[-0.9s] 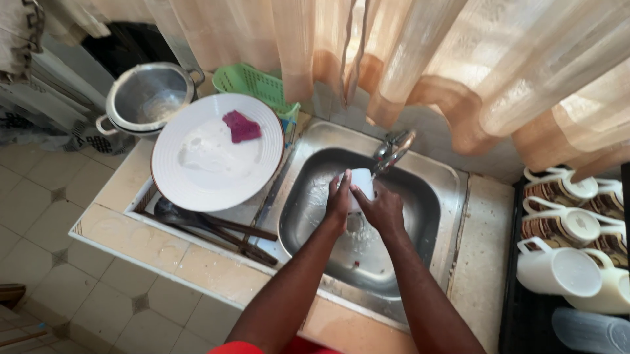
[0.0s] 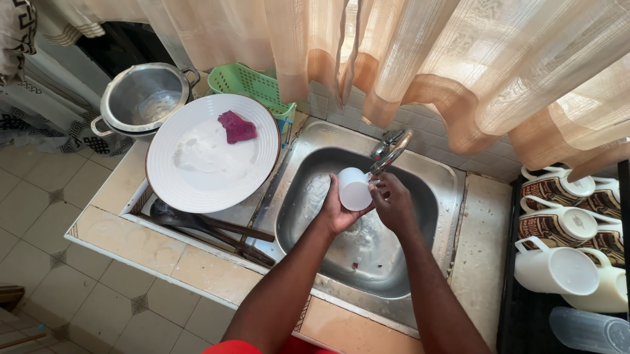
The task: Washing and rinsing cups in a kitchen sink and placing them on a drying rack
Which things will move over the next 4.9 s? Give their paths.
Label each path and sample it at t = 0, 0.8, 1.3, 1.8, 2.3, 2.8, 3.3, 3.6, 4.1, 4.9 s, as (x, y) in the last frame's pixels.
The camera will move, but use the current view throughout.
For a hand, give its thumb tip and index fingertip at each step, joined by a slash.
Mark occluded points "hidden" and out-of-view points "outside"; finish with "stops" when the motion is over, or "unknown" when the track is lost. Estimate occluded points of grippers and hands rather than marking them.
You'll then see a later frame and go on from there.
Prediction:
white plastic mug: (354, 190) (367, 186) (361, 186) (363, 185) (363, 185) (366, 189) (353, 193) (358, 190) (351, 193) (361, 184)
left hand: (333, 172)/(361, 177) (341, 181)/(363, 195) (341, 175)/(352, 192) (345, 173)/(362, 197) (341, 174)/(356, 200) (318, 179)/(318, 189) (321, 179)/(322, 186) (322, 179)/(322, 186) (323, 178)/(323, 185) (349, 177)/(342, 182)
right hand: (369, 186)/(370, 178) (389, 181)/(389, 178) (390, 178)/(380, 188) (375, 175)/(373, 173) (379, 175)/(373, 175) (379, 177)/(376, 185) (361, 179)/(360, 186) (367, 175)/(366, 186) (360, 178)/(361, 190) (346, 193)/(372, 172)

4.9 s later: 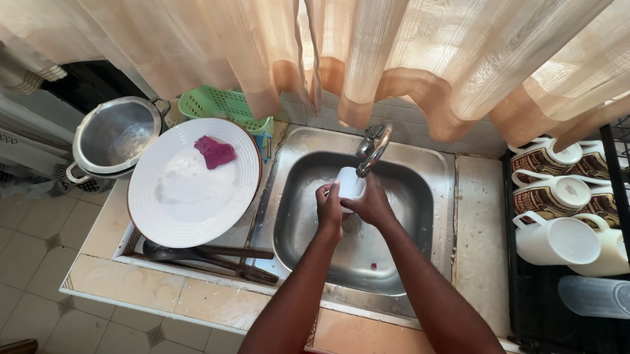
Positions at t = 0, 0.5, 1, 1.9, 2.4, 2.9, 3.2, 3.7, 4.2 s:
white plastic mug: (350, 187) (353, 190) (357, 194) (347, 191) (383, 212) (536, 289) (553, 288) (553, 285) (563, 294)
left hand: (337, 182)/(333, 187) (339, 180)/(347, 189) (334, 185)/(363, 194) (310, 189)/(332, 190) (323, 189)/(339, 190) (336, 190)/(348, 193) stops
right hand: (336, 199)/(360, 173) (353, 190)/(362, 171) (355, 190)/(360, 165) (339, 196)/(356, 165) (376, 217)/(395, 185) (514, 295)/(570, 273) (535, 296)/(589, 276) (528, 297)/(583, 271) (554, 282)/outside

